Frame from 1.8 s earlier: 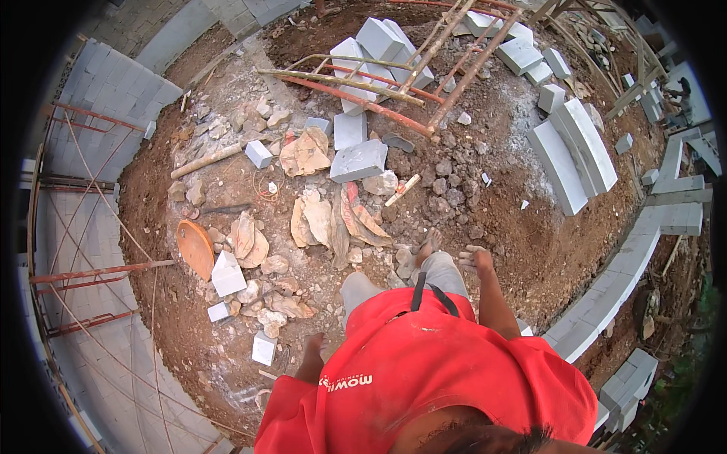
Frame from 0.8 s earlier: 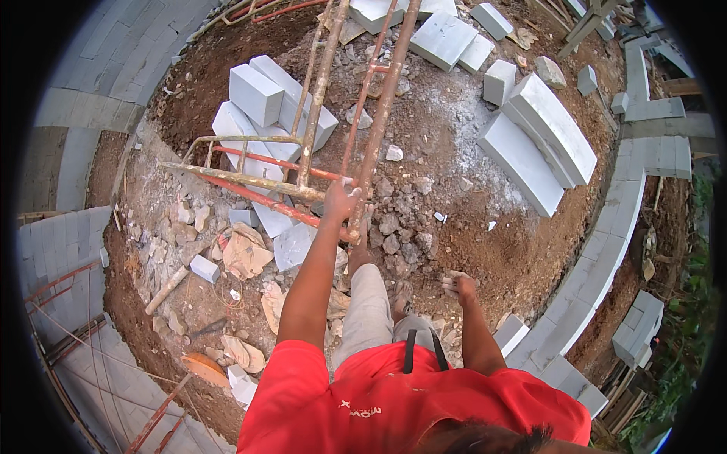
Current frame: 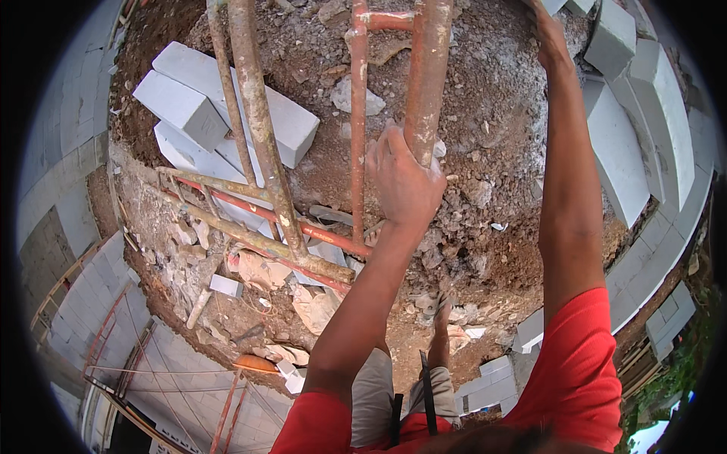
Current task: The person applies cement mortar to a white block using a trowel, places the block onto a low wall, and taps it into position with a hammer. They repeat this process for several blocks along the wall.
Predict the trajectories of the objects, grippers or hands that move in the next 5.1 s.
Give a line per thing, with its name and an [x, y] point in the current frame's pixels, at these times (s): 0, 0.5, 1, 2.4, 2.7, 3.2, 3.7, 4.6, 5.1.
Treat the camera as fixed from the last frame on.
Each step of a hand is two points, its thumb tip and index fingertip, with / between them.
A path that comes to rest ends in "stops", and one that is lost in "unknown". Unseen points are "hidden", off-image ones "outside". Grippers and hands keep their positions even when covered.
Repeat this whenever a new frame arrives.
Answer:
white concrete block: [552, 6] outside [535, 125] [516, 443] [521, 444] [552, 406] [539, 399] [470, 423] [464, 420]
left hand: [431, 163]/[394, 126] [433, 157]/[400, 125] [419, 144]/[390, 117] [514, 429]/[533, 426] [522, 433]/[537, 434] [551, 405]/[567, 404] [538, 401]/[555, 400] [476, 427]/[472, 432] [472, 423]/[463, 428]
right hand: outside outside [533, 179]/[533, 170] [496, 448]/[513, 443] [505, 447]/[516, 447] [507, 432]/[503, 431] [447, 407]/[447, 406] [465, 392]/[466, 386] [488, 387]/[489, 382]

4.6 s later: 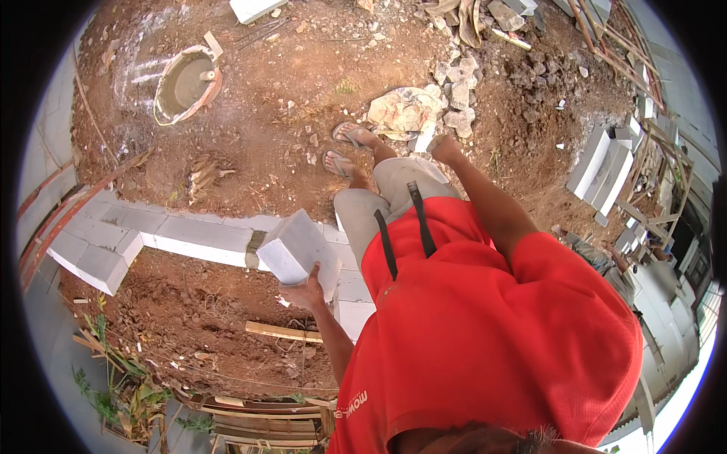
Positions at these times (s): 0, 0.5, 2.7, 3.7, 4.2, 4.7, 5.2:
white concrete block: [299, 252] [296, 234] [292, 277] [165, 288] [109, 283] [94, 307] [88, 321]
pink mortar bucket: [186, 85] [186, 85] [179, 91] [210, 73] [196, 76] [141, 153] [117, 212]
wooden-handled trowel: [207, 76] [207, 76] [196, 88] [231, 67] [188, 99] [148, 137] [115, 202]
claw hammer with yellow and black handle: hidden hidden [223, 123] [207, 115] [206, 80] [134, 151] [118, 210]
left hand: [317, 264]/[282, 281] [310, 251]/[273, 255] [305, 273]/[299, 301] [169, 291]/[170, 317] [113, 284]/[117, 308] [96, 305]/[105, 325] [91, 326]/[101, 338]
right hand: [428, 150]/[431, 146] [431, 186]/[433, 183] [192, 106]/[197, 112] [181, 110]/[203, 101] [188, 72]/[195, 72] [123, 151]/[130, 150] [115, 224]/[119, 214]

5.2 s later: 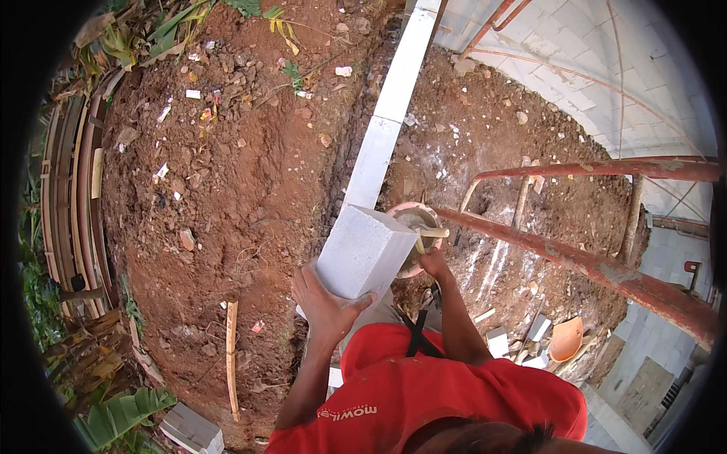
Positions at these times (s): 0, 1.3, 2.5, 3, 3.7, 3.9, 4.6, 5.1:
white concrete block: [363, 253] [358, 71] [399, 40] [405, 43] [419, 40] [418, 39] [411, 51] [405, 53]
pink mortar bucket: [413, 230] [444, 153] [485, 158] [490, 129] [471, 85] [462, 75] [451, 83] [451, 85]
wooden-handled trowel: [425, 232] [458, 169] [478, 173] [484, 144] [474, 98] [468, 88] [460, 91] [461, 94]
claw hammer with yellow and black handle: [432, 292] [467, 195] [495, 197] [501, 164] [498, 112] [489, 103] [473, 95] [494, 88]
left hand: [370, 295]/[321, 262] [368, 102]/[308, 71] [409, 47]/[369, 30] [417, 58]/[383, 32] [431, 48]/[397, 29] [431, 46]/[396, 29] [422, 55]/[386, 33] [425, 56]/[383, 31]
right hand: [414, 256]/[418, 257] [470, 149]/[465, 157] [510, 166]/[504, 163] [512, 132]/[509, 131] [490, 83]/[489, 85] [480, 72]/[478, 76] [461, 73]/[460, 77] [492, 82]/[496, 85]

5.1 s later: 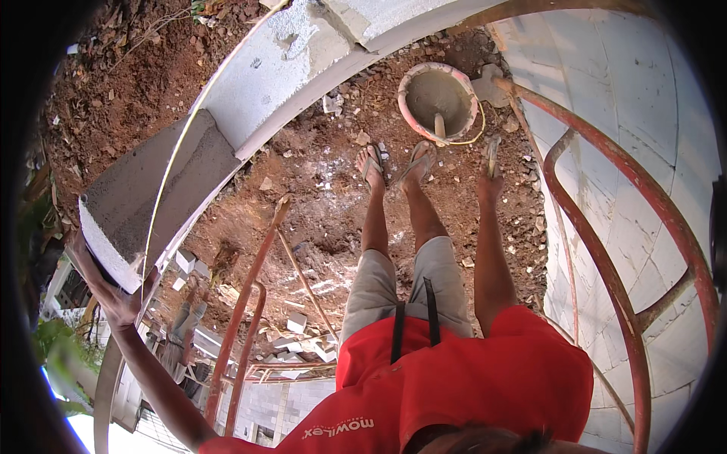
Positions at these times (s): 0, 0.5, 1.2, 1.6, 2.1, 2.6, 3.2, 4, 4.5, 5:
white concrete block: [153, 199] [144, 179] [114, 203] [120, 206] [155, 190] [158, 200] [160, 208] [157, 205] [158, 202] [156, 193]
wooden-handled trowel: [440, 120] [440, 120] [434, 114] [443, 118] [492, 127] outside outside [543, 19] [406, 26] [514, 101]
claw hammer with yellow and black handle: [492, 157] [479, 174] [463, 195] stops
left hand: [150, 265]/[83, 220] [138, 258]/[79, 211] [124, 274]/[69, 253] [119, 275]/[66, 255] [154, 253]/[96, 208] [163, 255]/[105, 204] [166, 254]/[111, 200] [166, 255]/[110, 199] [167, 255]/[109, 199] [162, 246]/[101, 199]
right hand: [480, 162]/[486, 167] [463, 148]/[465, 146] [424, 123]/[438, 125] [431, 147]/[443, 140] [466, 184]/[465, 174] outside [405, 17]/[412, 29] [426, 3]/[452, 34] [251, 109]/[304, 100] [403, 152]/[430, 140]

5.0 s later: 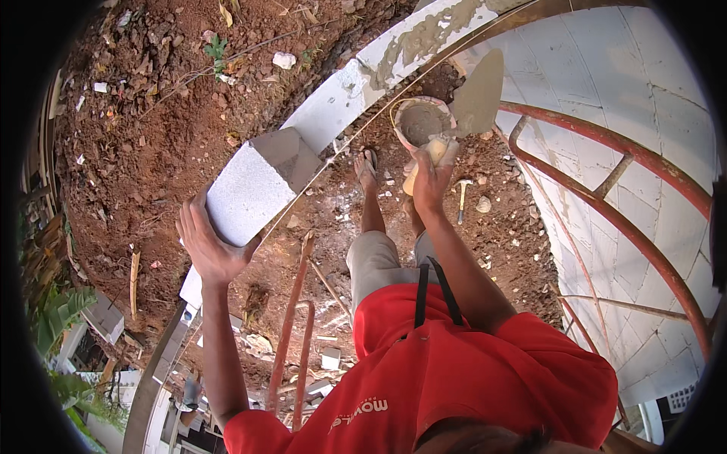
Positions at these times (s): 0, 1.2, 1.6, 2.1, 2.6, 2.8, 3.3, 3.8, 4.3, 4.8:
white concrete block: [259, 185] [239, 185] [249, 188] [263, 190] [267, 188] [267, 189] [263, 184] [308, 40] [442, 2] outside
wooden-handled trowel: [473, 104] [437, 139] [452, 101] [415, 92] [410, 94] [420, 93] [422, 93] [495, 159] [468, 189] [465, 176]
left hand: [257, 229]/[205, 188] [240, 245]/[182, 203] [246, 231]/[199, 191] [258, 233]/[214, 189] [260, 230]/[216, 184] [261, 231]/[215, 185] [259, 225]/[214, 183] [305, 91]/[243, 33] [471, 6]/outside [480, 11]/outside
right hand: [418, 149]/[431, 140] [451, 165]/[446, 159] [478, 168]/[469, 144] [418, 160]/[427, 135] [415, 154]/[421, 139] [418, 155]/[427, 142] [417, 147]/[428, 135] [472, 198]/[476, 194] [452, 223]/[455, 221] [452, 212]/[457, 209]

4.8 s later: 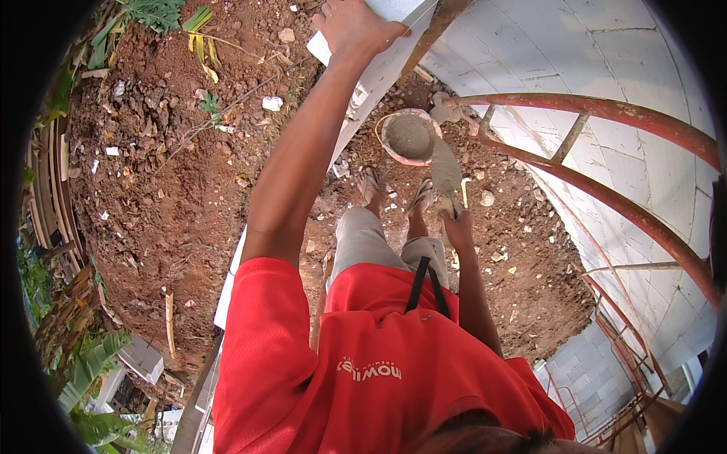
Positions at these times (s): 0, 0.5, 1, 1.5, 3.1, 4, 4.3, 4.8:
white concrete block: [375, 28] [267, 69] [334, 276] [385, 259] [395, 201] stops
wooden-handled trowel: [446, 176] [453, 186] [455, 166] [429, 137] [428, 156] [440, 177] [432, 191] [429, 172]
left hand: [400, 31]/outside [283, 70]/[207, 70] [367, 325]/[295, 313] [399, 278]/[368, 271] [404, 230]/[371, 211] [408, 219]/[381, 197] stops
right hand: [440, 211]/[446, 208] [456, 220]/[460, 210] [465, 190]/[469, 183] [438, 151]/[445, 145] [456, 175]/[453, 159] [466, 177]/[469, 175] [460, 194]/[463, 191] [455, 175]/[457, 172]

